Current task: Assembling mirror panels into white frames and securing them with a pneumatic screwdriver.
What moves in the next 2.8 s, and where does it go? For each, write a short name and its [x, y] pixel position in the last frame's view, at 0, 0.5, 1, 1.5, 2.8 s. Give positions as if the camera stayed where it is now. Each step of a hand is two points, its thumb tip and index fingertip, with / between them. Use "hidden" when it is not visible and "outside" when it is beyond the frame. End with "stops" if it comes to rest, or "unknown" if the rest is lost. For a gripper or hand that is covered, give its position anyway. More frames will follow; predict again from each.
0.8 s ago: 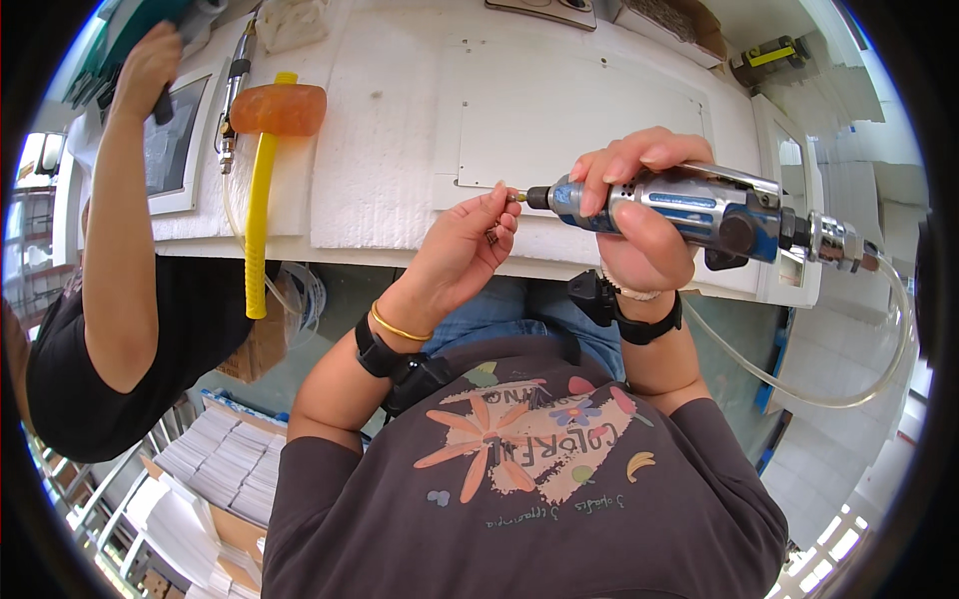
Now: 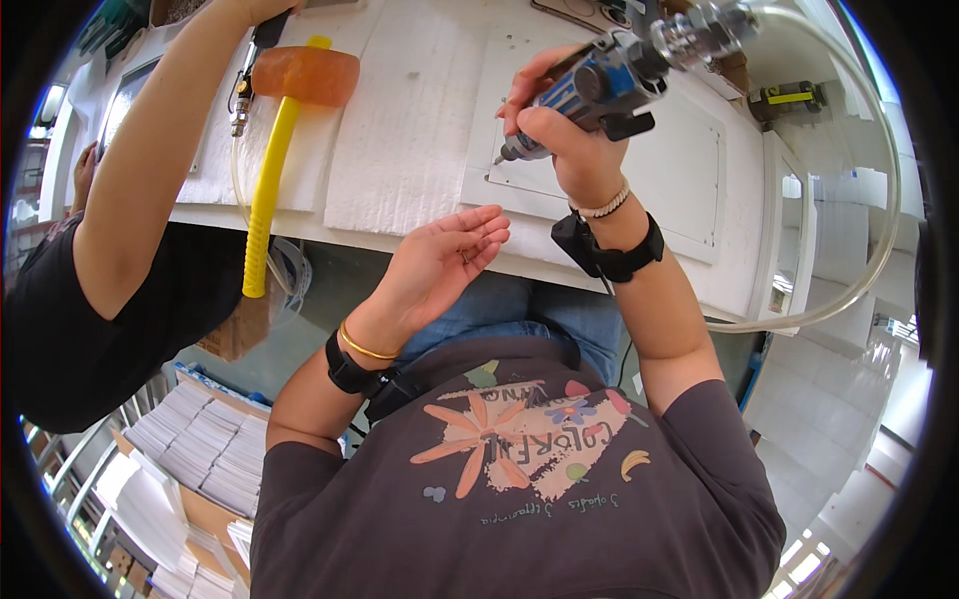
blue and silver pneumatic screwdriver: [599, 84] [591, 80] [707, 194] [712, 210] [656, 156]
small metal screw: hidden hidden hidden [501, 204] [505, 180]
left hand: [476, 226]/[497, 212] [464, 212]/[490, 216] [480, 199]/[500, 201] [485, 190]/[509, 208] [483, 206]/[506, 235]
right hand: [526, 112]/[529, 76] [523, 105]/[523, 69] [649, 198]/[669, 128] [665, 214]/[684, 147] [588, 158]/[597, 111]

